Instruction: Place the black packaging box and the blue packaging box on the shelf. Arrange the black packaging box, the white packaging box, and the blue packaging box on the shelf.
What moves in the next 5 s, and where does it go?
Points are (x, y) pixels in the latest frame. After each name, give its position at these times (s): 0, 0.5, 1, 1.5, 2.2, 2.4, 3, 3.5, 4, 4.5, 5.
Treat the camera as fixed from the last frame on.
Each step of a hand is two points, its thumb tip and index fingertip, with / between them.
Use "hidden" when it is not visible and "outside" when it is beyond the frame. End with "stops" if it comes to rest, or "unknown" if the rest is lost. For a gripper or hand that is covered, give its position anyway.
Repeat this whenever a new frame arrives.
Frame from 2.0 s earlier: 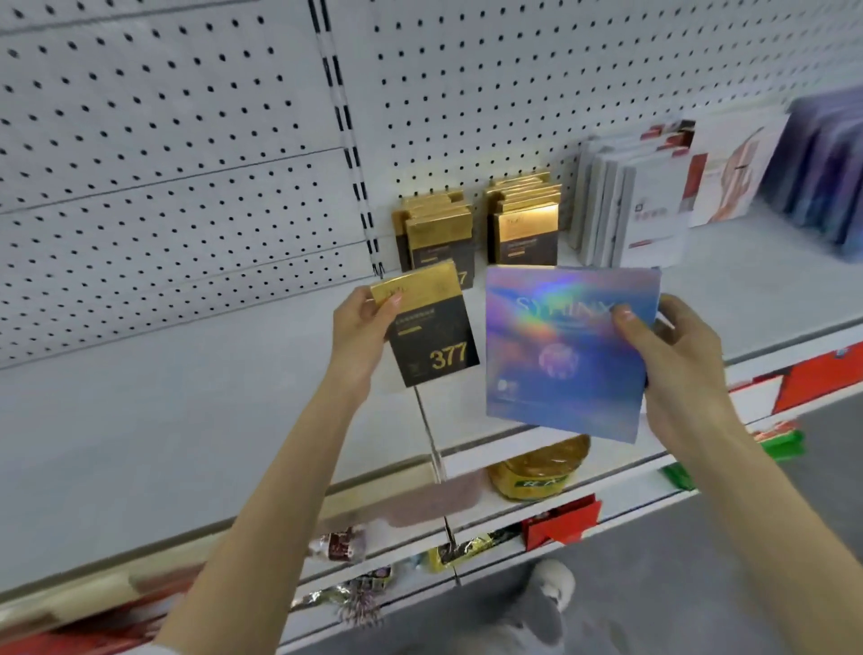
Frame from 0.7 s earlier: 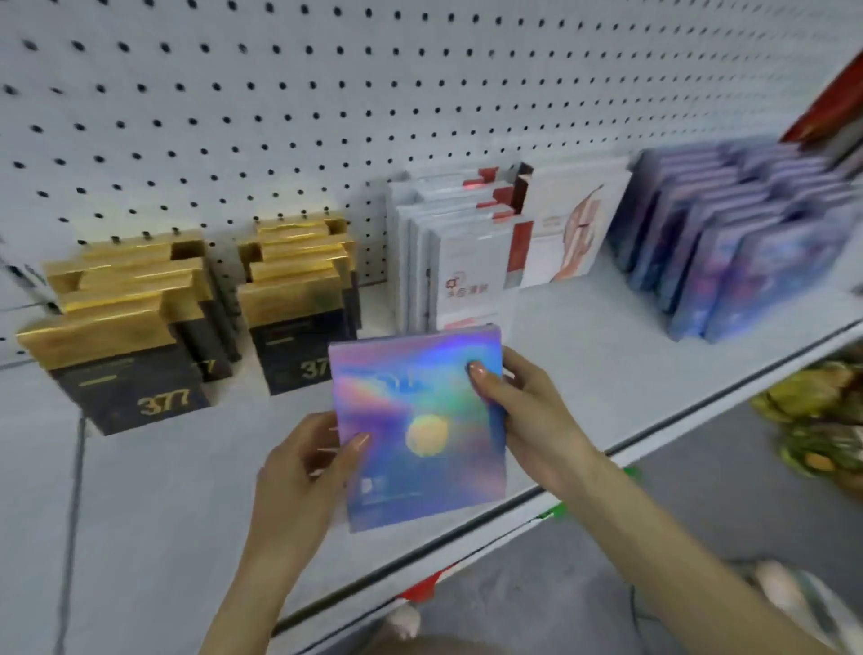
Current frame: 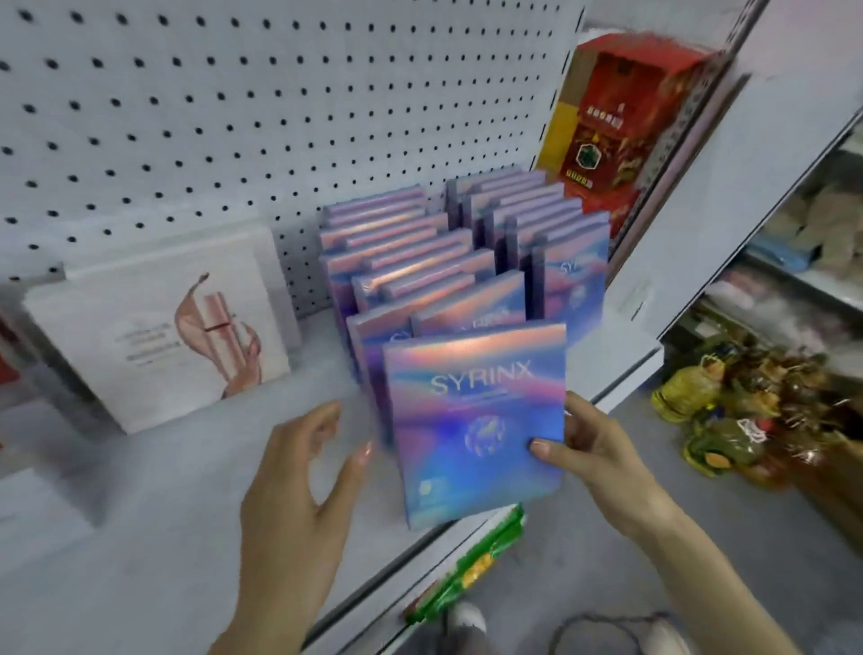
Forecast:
blue SYRINX box: (479, 424) (613, 296) (590, 298) (628, 279) hidden hidden hidden hidden hidden hidden hidden
left hand: (371, 448)/(353, 407) (499, 318)/(477, 273) (484, 325)/(471, 278) (482, 342)/(455, 289) outside outside unknown
right hand: (526, 451)/(520, 405) (641, 309)/(624, 296) (599, 315)/(613, 277) (565, 324)/(573, 280) outside outside outside outside outside outside outside

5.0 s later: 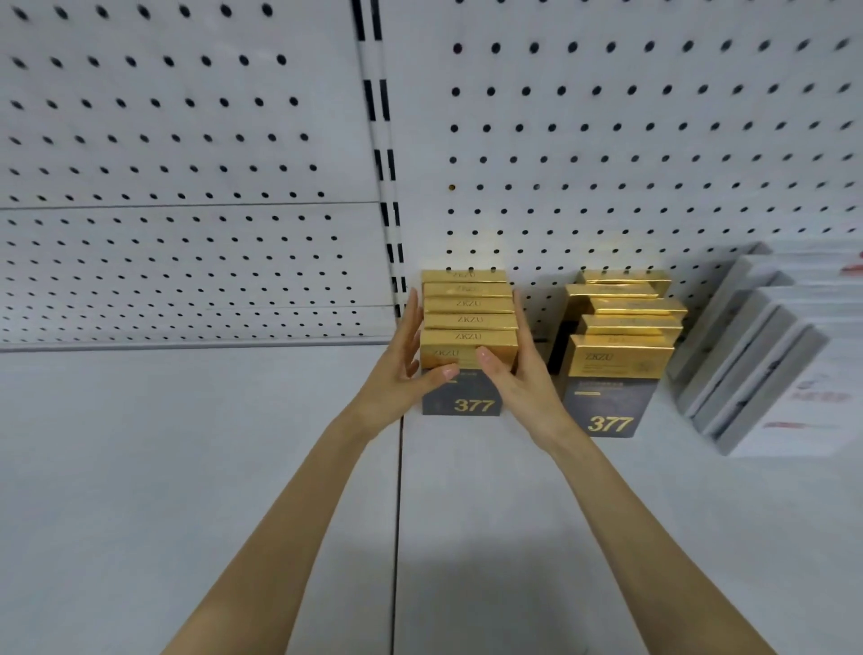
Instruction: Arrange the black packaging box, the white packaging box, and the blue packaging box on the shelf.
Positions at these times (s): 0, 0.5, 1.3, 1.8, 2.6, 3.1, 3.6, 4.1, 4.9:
stack of black and gold 377 boxes: (616, 357) (616, 357) (616, 357) (616, 357) (599, 345) (596, 344) (593, 346) stops
left hand: (460, 371)/(422, 294) (454, 368)/(439, 325) (445, 378)/(429, 339) (502, 423)/(481, 384) (589, 375)/(581, 349) (594, 377)/(546, 344) (580, 377)/(548, 348) (569, 379)/(549, 345) (773, 412)/(694, 365)
right hand: (475, 351)/(511, 293) (469, 349)/(497, 295) (485, 361)/(502, 318) (647, 403)/(685, 351) (614, 364)/(627, 319) (615, 373)/(618, 330) (607, 373)/(619, 333) (608, 377)/(613, 337) (842, 430)/outside

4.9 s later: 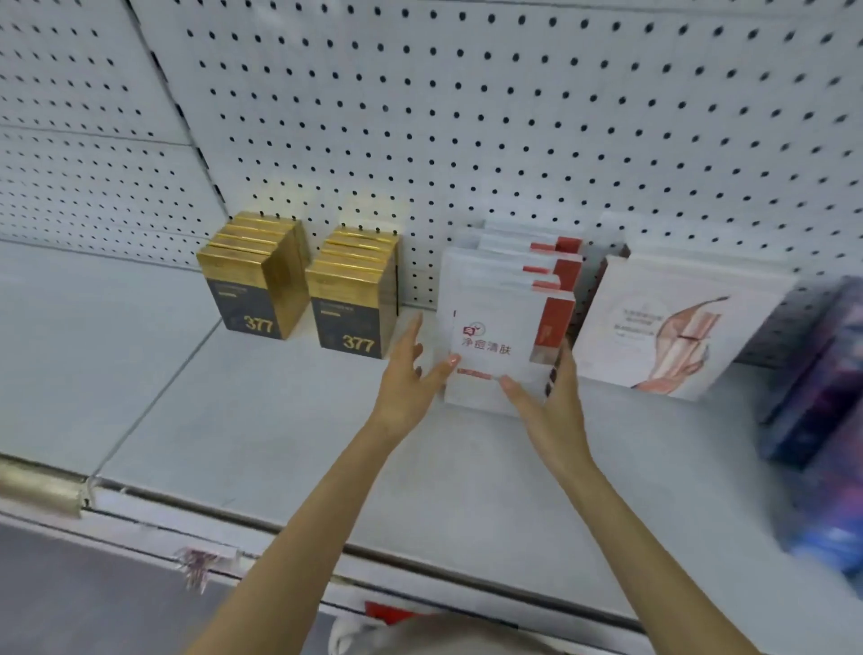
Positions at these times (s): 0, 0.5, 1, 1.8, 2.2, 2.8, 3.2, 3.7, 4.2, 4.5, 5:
stack of white and red boxes: (504, 324) (499, 322) (500, 321) (482, 311) (478, 308) (480, 308) (480, 308) (467, 310) stops
pair of white MARUBI boxes: (674, 325) (674, 325) (674, 325) (674, 325) (674, 325) (674, 325) (674, 325) (674, 325) (671, 321) (631, 313) (632, 319)
left hand: (456, 353)/(420, 311) (465, 345)/(451, 296) (465, 341)/(455, 291) (442, 331)/(435, 298) (445, 339)/(443, 308) (438, 347)/(422, 307) (437, 347)/(425, 311) (413, 372)/(404, 356) (598, 351)/(567, 315) (569, 340)/(549, 316) (569, 366)/(533, 351)
right hand: (500, 374)/(547, 328) (496, 340)/(527, 311) (494, 340)/(549, 294) (480, 332)/(517, 297) (487, 345)/(526, 309) (490, 364)/(525, 326) (491, 364)/(526, 326) (597, 381)/(628, 351) (676, 359)/(733, 339) (651, 354)/(675, 333) (676, 378)/(711, 363)

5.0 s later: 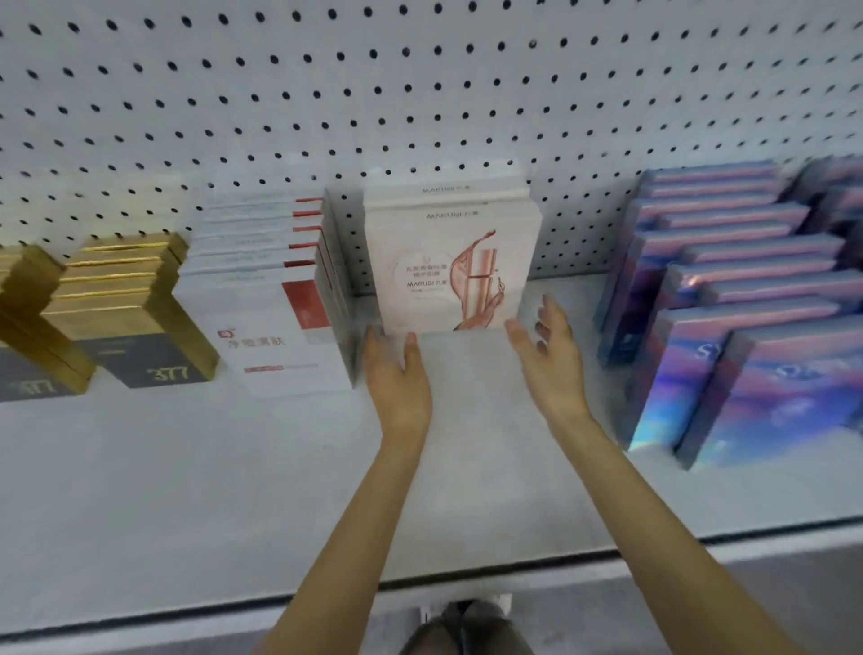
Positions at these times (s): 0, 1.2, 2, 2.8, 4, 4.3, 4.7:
row of blue SYRINX boxes: (735, 304) (633, 311) (655, 298) (644, 318) (644, 311) (641, 312) (647, 305)
left hand: (408, 333)/(376, 324) (730, 410)/(664, 366) (707, 415)/(661, 349) (715, 191)/(640, 189) (648, 195)/(653, 173) (636, 192)/(631, 178) (638, 218)/(600, 183)
right hand: (507, 318)/(542, 290) (800, 397)/(841, 321) (770, 405)/(771, 344) (838, 157)/(775, 173) (771, 193)/(722, 179) (767, 184)/(703, 182) (734, 209)/(727, 166)

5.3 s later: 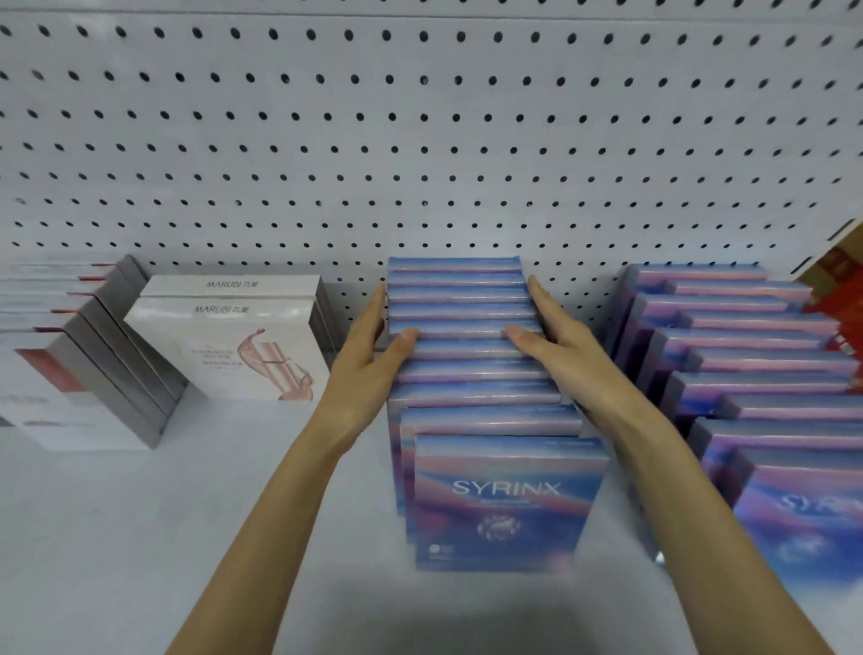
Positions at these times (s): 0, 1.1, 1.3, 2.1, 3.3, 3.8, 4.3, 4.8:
blue SYRINX box: (806, 521) (806, 521) (806, 521) (806, 521) (806, 521) (806, 521) (806, 521) (790, 530)
pair of white MARUBI boxes: (235, 339) (235, 339) (235, 339) (241, 343) (256, 341) (244, 342) stops
left hand: (414, 324)/(393, 275) (461, 485)/(400, 378) (460, 482)/(390, 377) (209, 354)/(158, 336) (204, 363)/(193, 373) (216, 389)/(215, 373) (627, 367)/(610, 295) (815, 514)/(708, 422)
right hand: (507, 322)/(524, 267) (510, 446)/(566, 361) (492, 465)/(536, 396) (251, 331)/(314, 284) (287, 324)/(348, 314) (245, 313)/(303, 254) (704, 376)/(734, 304) (812, 473)/outside

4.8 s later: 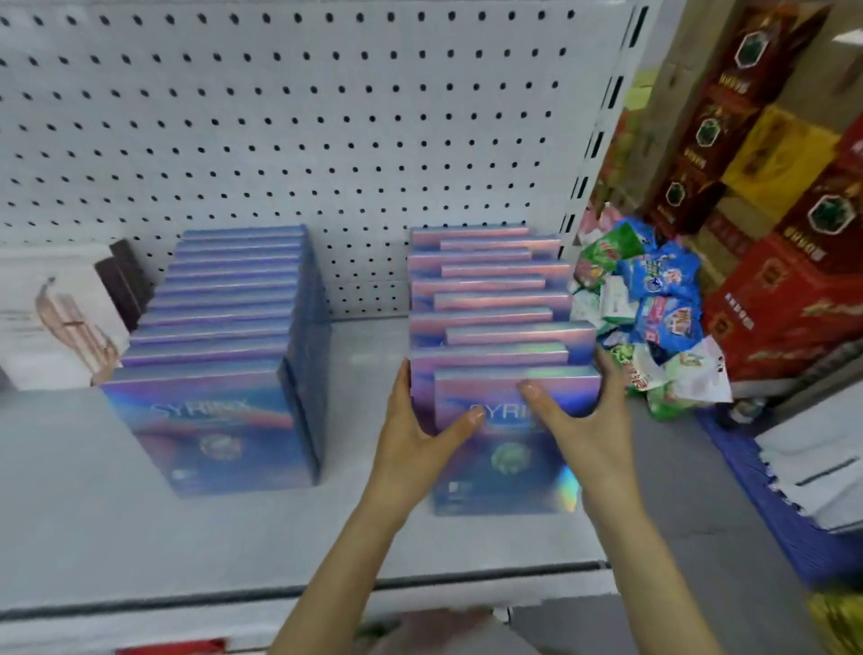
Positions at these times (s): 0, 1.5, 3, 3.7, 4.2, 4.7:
blue SYRINX box: (512, 443) (496, 436) (496, 436) (469, 418) stops
row of blue SYRINX boxes: (492, 304) (483, 310) (462, 287) stops
left hand: (489, 416)/(436, 352) (441, 245)/(405, 240) (400, 268)/(377, 248) (461, 368)/(395, 308) (458, 382)/(405, 330) (445, 382)/(406, 334)
right hand: (515, 388)/(587, 335) (540, 240)/(539, 241) (569, 249)/(534, 256) (501, 343)/(529, 307) (495, 368)/(528, 320) (491, 363)/(533, 313)

